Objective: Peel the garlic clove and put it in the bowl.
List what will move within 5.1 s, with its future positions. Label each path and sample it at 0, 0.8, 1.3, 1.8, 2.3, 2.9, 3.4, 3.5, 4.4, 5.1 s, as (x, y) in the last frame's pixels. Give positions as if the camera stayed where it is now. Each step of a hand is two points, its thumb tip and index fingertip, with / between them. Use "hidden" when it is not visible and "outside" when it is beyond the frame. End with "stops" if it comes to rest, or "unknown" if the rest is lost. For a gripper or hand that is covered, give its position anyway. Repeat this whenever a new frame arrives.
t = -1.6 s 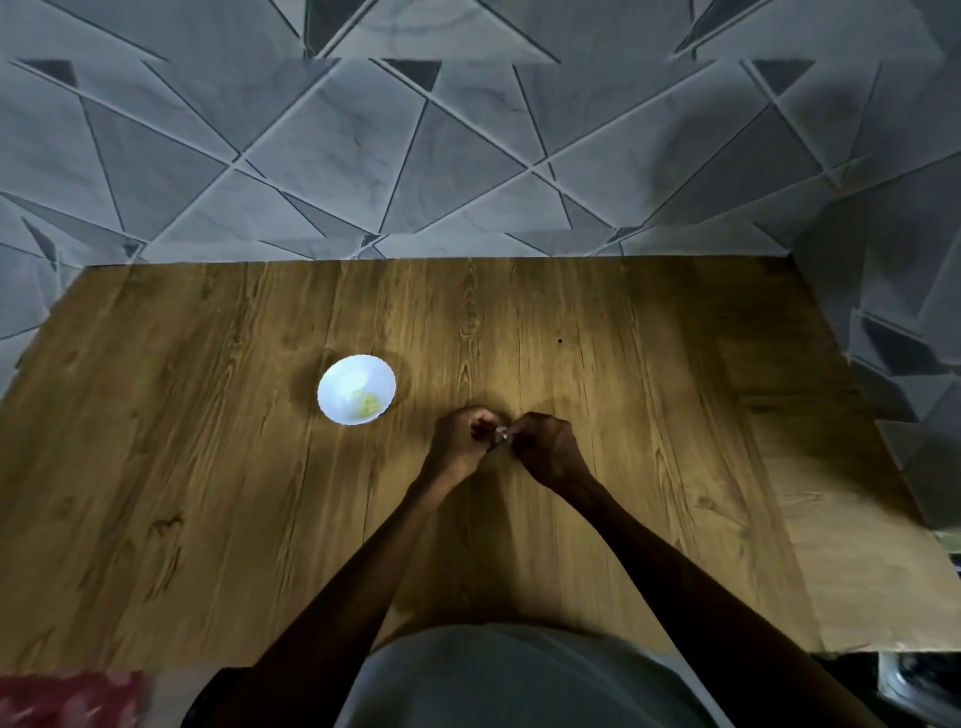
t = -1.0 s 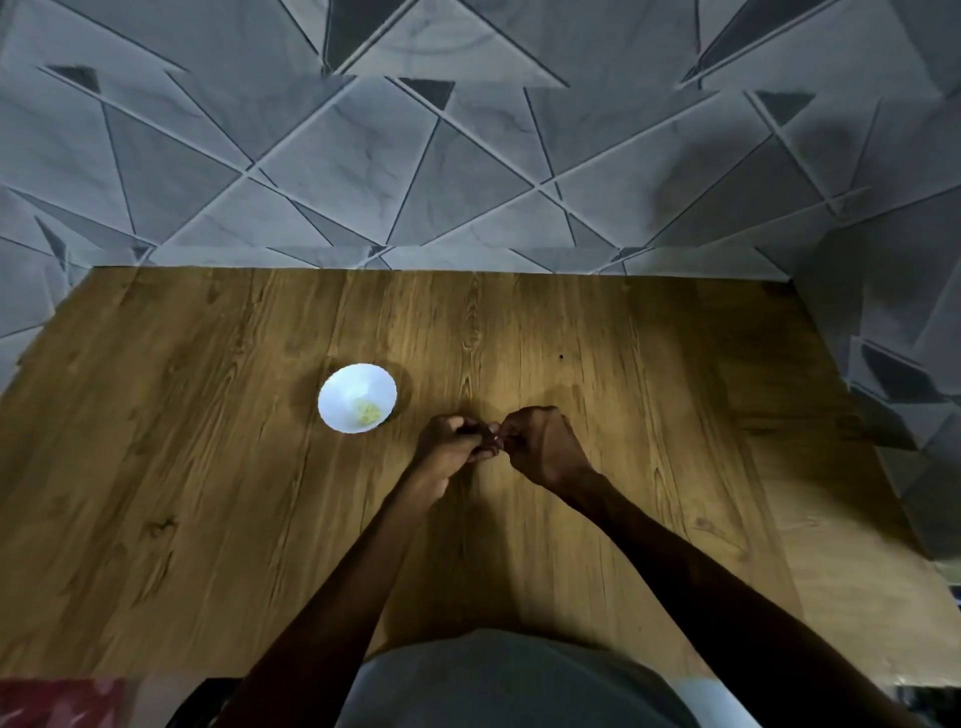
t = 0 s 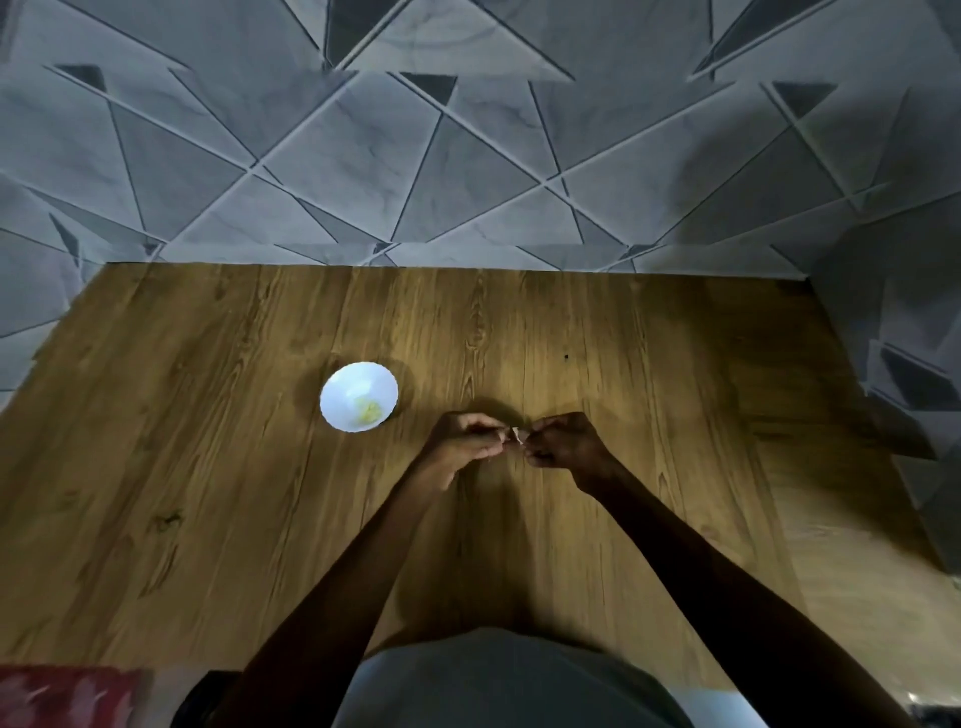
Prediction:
garlic clove: (514, 435) (520, 442) (515, 436) (513, 431) (508, 432) (519, 486) hidden hidden hidden (520, 482)
left hand: (506, 439)/(509, 431) (522, 448)/(521, 429) (513, 442)/(513, 427) (506, 441)/(508, 426) (500, 430)/(505, 423) (499, 497)/(509, 478) (493, 486)/(506, 473) (494, 471)/(503, 459) (500, 436)/(503, 435) (511, 484)/(517, 474)
right hand: (524, 439)/(526, 440) (522, 439)/(523, 439) (518, 435)/(518, 437) (526, 426)/(521, 427) (530, 444)/(523, 442) (526, 485)/(529, 482) stops

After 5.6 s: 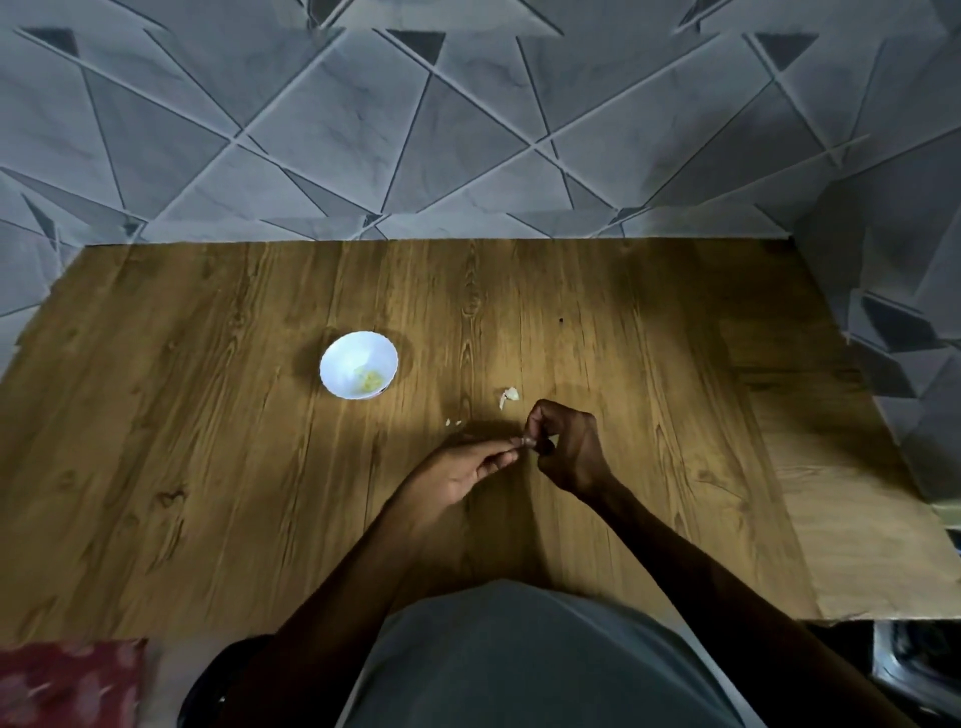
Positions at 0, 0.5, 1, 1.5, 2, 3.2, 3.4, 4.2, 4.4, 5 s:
garlic clove: (526, 441) (522, 437) (509, 436) hidden hidden (514, 417) (514, 417) (502, 428) stops
left hand: (515, 444)/(521, 442) (512, 439)/(516, 432) (500, 439)/(505, 437) (503, 440)/(508, 436) (501, 442)/(501, 438) (504, 424)/(513, 425) (505, 424)/(513, 422) (499, 430)/(498, 426) (500, 427)/(501, 421) (501, 417)/(505, 420)
right hand: (535, 444)/(532, 441) (534, 444)/(530, 438) (519, 438)/(520, 426) (514, 431)/(522, 411) (529, 433)/(524, 421) (524, 408)/(532, 394) (530, 411)/(538, 390) (536, 427)/(522, 423) (533, 422)/(524, 421) (521, 425)/(518, 424)

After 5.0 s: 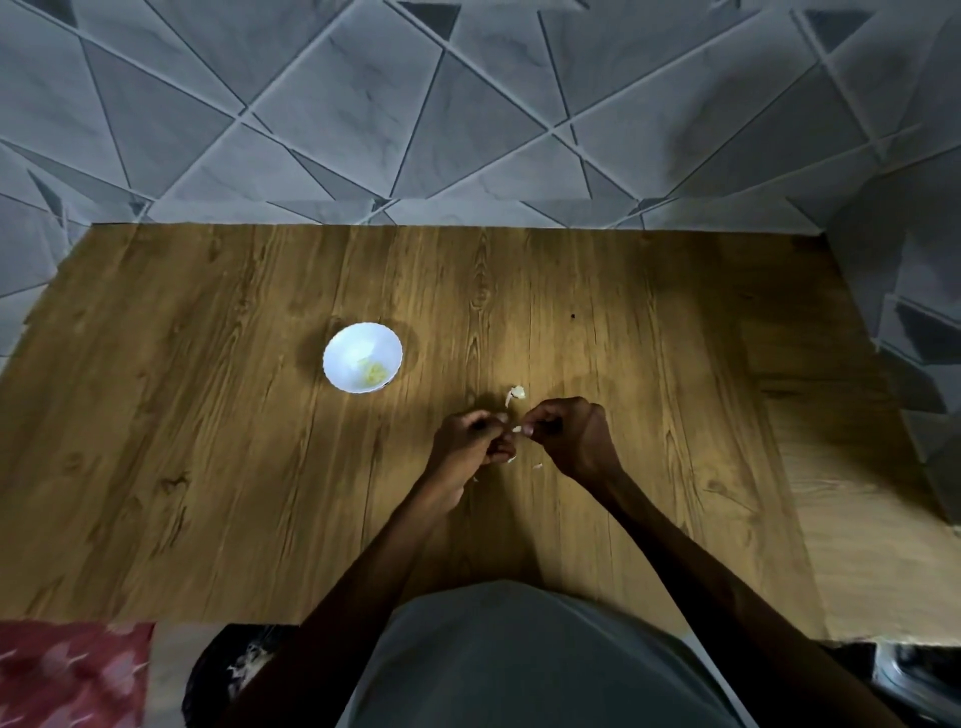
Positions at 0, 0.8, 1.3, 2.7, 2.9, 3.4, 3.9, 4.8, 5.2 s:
garlic clove: (509, 429) (517, 425) (518, 427) (499, 441) (503, 433) hidden hidden (461, 424) (461, 424)
left hand: (505, 419)/(510, 422) (512, 421)/(520, 424) (516, 426)/(519, 412) (505, 443)/(509, 437) (502, 434)/(506, 438) (489, 434)/(505, 428) (447, 436)/(432, 445) (425, 461)/(427, 454) (461, 487)/(463, 470)
right hand: (525, 427)/(522, 426) (525, 423)/(519, 415) (534, 419)/(527, 414) (541, 420)/(535, 411) (540, 429)/(538, 423) (538, 433)/(538, 427) (494, 418)/(496, 418) (498, 399)/(485, 402) (517, 421)/(502, 392)

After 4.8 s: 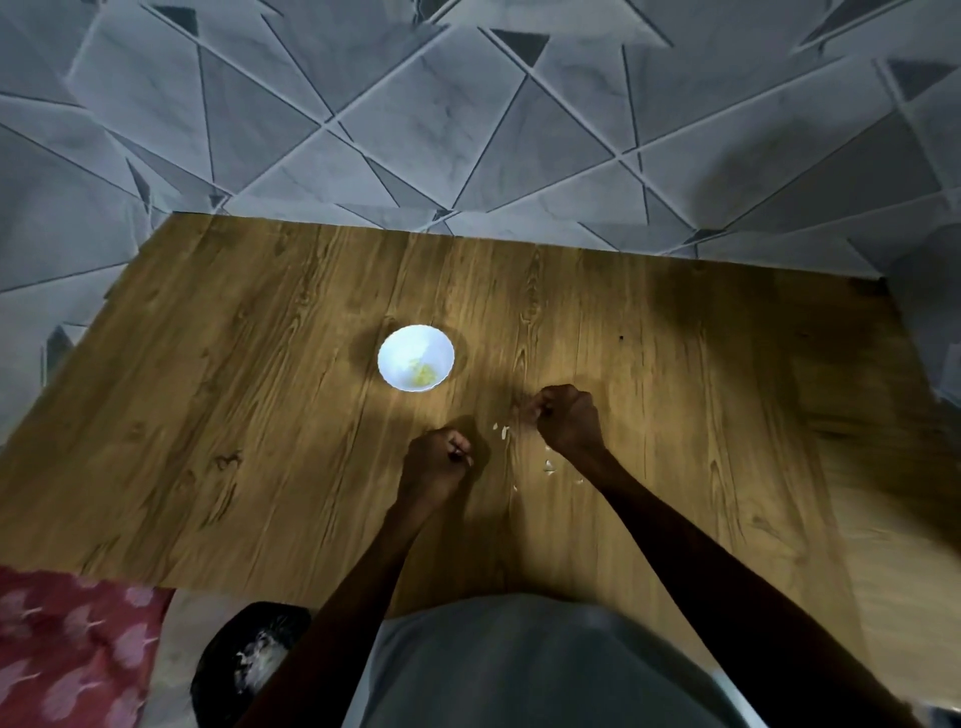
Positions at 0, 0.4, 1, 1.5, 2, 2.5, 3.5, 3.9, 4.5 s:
papery garlic skins: hidden hidden hidden hidden hidden hidden (418, 454) (427, 457) (447, 469)
left hand: (468, 464)/(471, 458) (501, 494)/(505, 477) (490, 477)/(497, 478) (489, 475)/(488, 479) (461, 466)/(466, 469) (448, 450)/(467, 462) (425, 436)/(447, 436) (434, 439)/(458, 441) (454, 451)/(479, 453)
right hand: (544, 411)/(531, 413) (561, 435)/(547, 405) (542, 479)/(535, 465) (553, 490)/(557, 452) (512, 505)/(503, 485) (494, 470)/(483, 472) (503, 490)/(506, 481) (541, 510)/(536, 495) (539, 512)/(539, 490)

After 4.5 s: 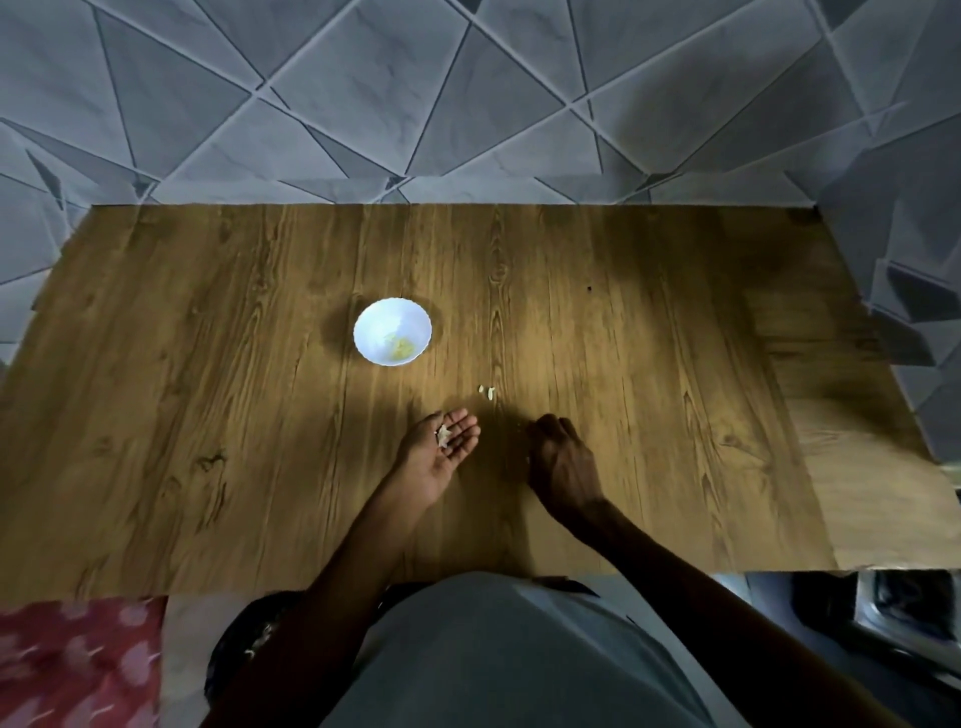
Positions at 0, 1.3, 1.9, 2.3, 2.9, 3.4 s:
papery garlic skins: (443, 435) (448, 481) (496, 474) (470, 468) (458, 467) (466, 474)
left hand: (445, 418)/(471, 416) (447, 461)/(472, 458) (495, 457)/(512, 452) (467, 446)/(489, 439) (459, 444)/(481, 434) (463, 450)/(489, 441)
right hand: (534, 463)/(531, 442) (546, 464)/(531, 462) (506, 474)/(485, 471) (594, 440)/(572, 435) (535, 459)/(534, 454) (540, 510)/(529, 487)

